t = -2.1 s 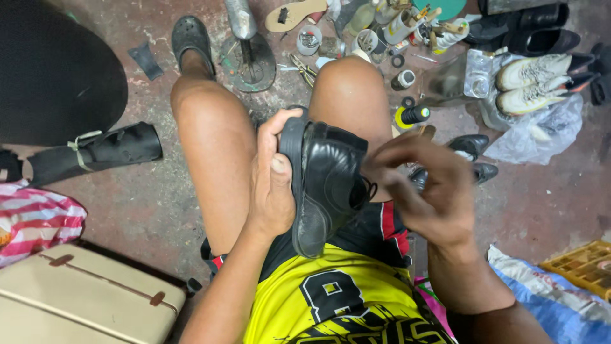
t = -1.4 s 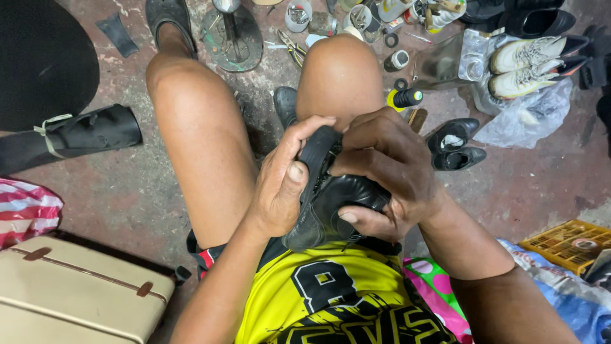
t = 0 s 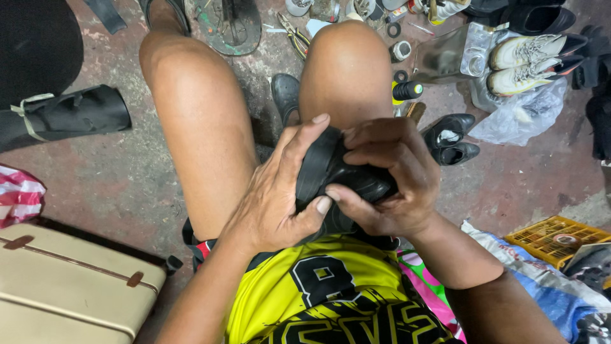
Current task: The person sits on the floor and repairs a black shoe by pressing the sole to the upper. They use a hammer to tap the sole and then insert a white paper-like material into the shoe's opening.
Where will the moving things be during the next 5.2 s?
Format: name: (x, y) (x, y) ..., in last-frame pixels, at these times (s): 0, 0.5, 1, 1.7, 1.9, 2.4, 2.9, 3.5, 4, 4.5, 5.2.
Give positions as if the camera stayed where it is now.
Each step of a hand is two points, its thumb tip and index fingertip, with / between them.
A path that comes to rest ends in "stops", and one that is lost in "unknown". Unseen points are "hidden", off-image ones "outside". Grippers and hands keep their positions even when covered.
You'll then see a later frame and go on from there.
black leather lace-up shoe: (339, 177) (329, 194) (337, 190) (310, 206) (309, 210) (316, 197) (344, 150) (340, 180) (338, 210) (333, 212) (325, 207)
left hand: (328, 201)/(315, 124) (307, 190)/(317, 134) (321, 208)/(313, 140) (261, 214)/(282, 151) (272, 211)/(288, 150) (294, 230)/(257, 158) (357, 228)/(298, 166) (355, 234)/(304, 194) (316, 246)/(283, 177) (312, 251)/(288, 185) (315, 253)/(291, 190)
right hand: (322, 183)/(351, 153) (336, 192)/(340, 171) (335, 207)/(360, 166) (349, 248)/(324, 178) (317, 262)/(312, 195) (364, 243)/(367, 189) (351, 184)/(342, 164) (393, 227)/(375, 165) (339, 240)/(332, 197) (335, 243)/(332, 203) (327, 246)/(333, 188)

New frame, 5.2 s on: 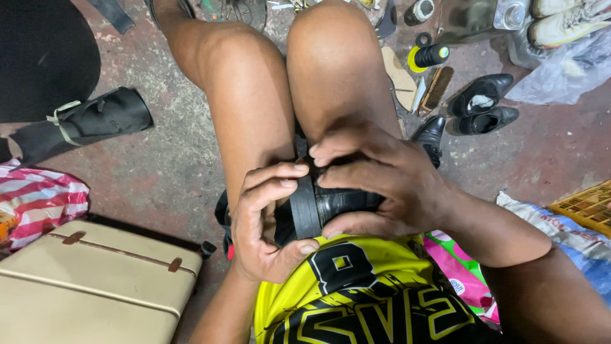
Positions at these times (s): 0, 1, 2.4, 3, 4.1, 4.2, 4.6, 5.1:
black leather lace-up shoe: (325, 199) (319, 202) (333, 140) (333, 150) (313, 140) (313, 140) (325, 147) (331, 150)
left hand: (317, 246)/(289, 183) (324, 248)/(289, 187) (368, 195)/(311, 178) (342, 189)/(305, 180) (349, 195)/(318, 180) (349, 193)/(319, 176) (345, 208)/(307, 176) (350, 205)/(295, 157)
right hand: (329, 239)/(329, 180) (334, 244)/(330, 189) (347, 166)/(344, 154) (337, 150)/(349, 156) (350, 183)/(345, 139) (342, 182)/(342, 135) (355, 180)/(335, 156) (342, 154)/(320, 141)

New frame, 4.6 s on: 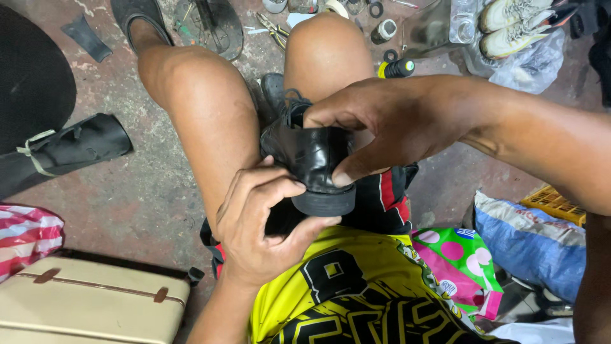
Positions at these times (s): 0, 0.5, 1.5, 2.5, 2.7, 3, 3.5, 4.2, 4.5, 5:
black leather lace-up shoe: (310, 156) (316, 159) (313, 155) (299, 159) (294, 162) (300, 164) (295, 170) (295, 170) (300, 155) (289, 170)
left hand: (336, 213)/(295, 186) (340, 210)/(282, 169) (321, 146)/(264, 74) (302, 158)/(246, 100) (298, 153)/(248, 102) (301, 163)/(275, 121) (290, 160)/(263, 136) (280, 168)/(265, 132) (288, 187)/(258, 131) (298, 208)/(278, 153)
right hand: (342, 185)/(321, 163) (328, 161)/(304, 150) (340, 152)/(349, 63) (331, 147)/(313, 74) (320, 150)/(312, 81) (327, 155)/(312, 83) (318, 170)/(305, 93) (309, 170)/(299, 96) (320, 196)/(325, 88) (300, 220)/(333, 153)

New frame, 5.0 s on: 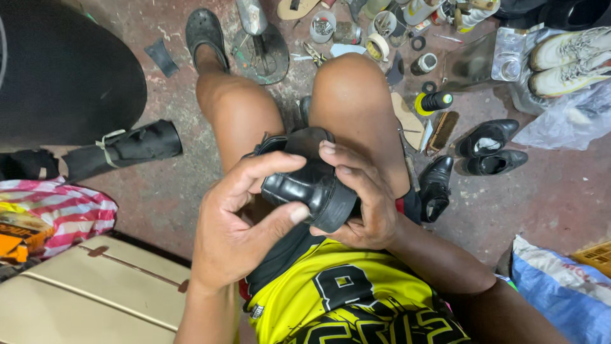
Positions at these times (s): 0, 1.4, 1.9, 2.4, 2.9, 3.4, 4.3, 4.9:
black leather lace-up shoe: (304, 180) (301, 185) (294, 181) (312, 184) (332, 180) (328, 178) (326, 175) (340, 174)
left hand: (305, 214)/(296, 163) (299, 231)/(288, 173) (303, 221)/(282, 180) (282, 225)/(284, 186) (341, 214)/(347, 193) (344, 223)/(352, 190) (352, 211)/(350, 188) (352, 182)/(344, 154)
right hand: (307, 228)/(343, 171) (316, 255)/(335, 203) (328, 257)/(331, 186) (377, 232)/(353, 172) (391, 199)/(355, 159) (392, 194)/(354, 160) (391, 198)/(348, 165) (388, 180)/(349, 140)

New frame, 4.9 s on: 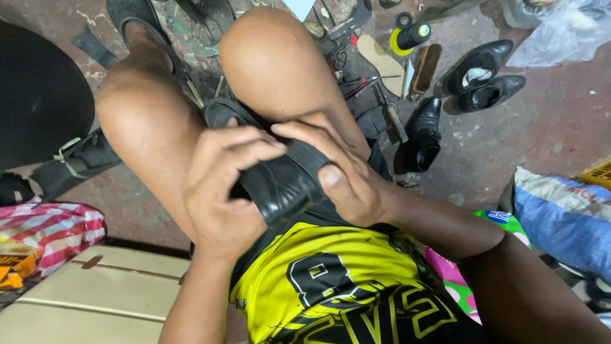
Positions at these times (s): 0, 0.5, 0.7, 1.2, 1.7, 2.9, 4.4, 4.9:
black leather lace-up shoe: (275, 167) (230, 141) (226, 136) (217, 129) (227, 139) (244, 148) (264, 145) (260, 146)
left hand: (295, 172)/(273, 144) (185, 222)/(164, 203) (249, 200)/(252, 181) (244, 178)/(240, 156) (253, 184)/(252, 168) (284, 210)/(278, 210) (253, 135)/(263, 130) (240, 111)/(252, 116)
right hand: (327, 165)/(282, 123) (304, 212)/(283, 143) (293, 213)/(278, 142) (289, 226)/(272, 162) (279, 169)/(284, 169) (289, 163)/(296, 170) (304, 130)/(288, 116) (289, 144)/(284, 106)

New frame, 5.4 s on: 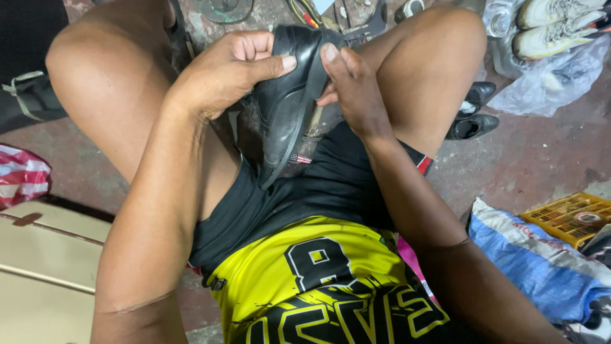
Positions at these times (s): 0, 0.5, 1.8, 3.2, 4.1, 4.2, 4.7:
black leather lace-up shoe: (288, 96) (304, 106) (337, 54) (330, 126) (271, 162) (266, 152) (274, 100)
left hand: (291, 63)/(299, 65) (314, 37)/(302, 57) (292, 145)/(248, 92) (231, 162)/(181, 51) (121, 98)/(151, 63) (127, 69)/(161, 41) (192, 139)/(184, 95)
right hand: (328, 46)/(323, 70) (351, 24)/(312, 32) (457, 31)/outside (437, 179)/(389, 114) (395, 204)/(329, 145) (359, 169)/(305, 157) (346, 144)/(306, 150)

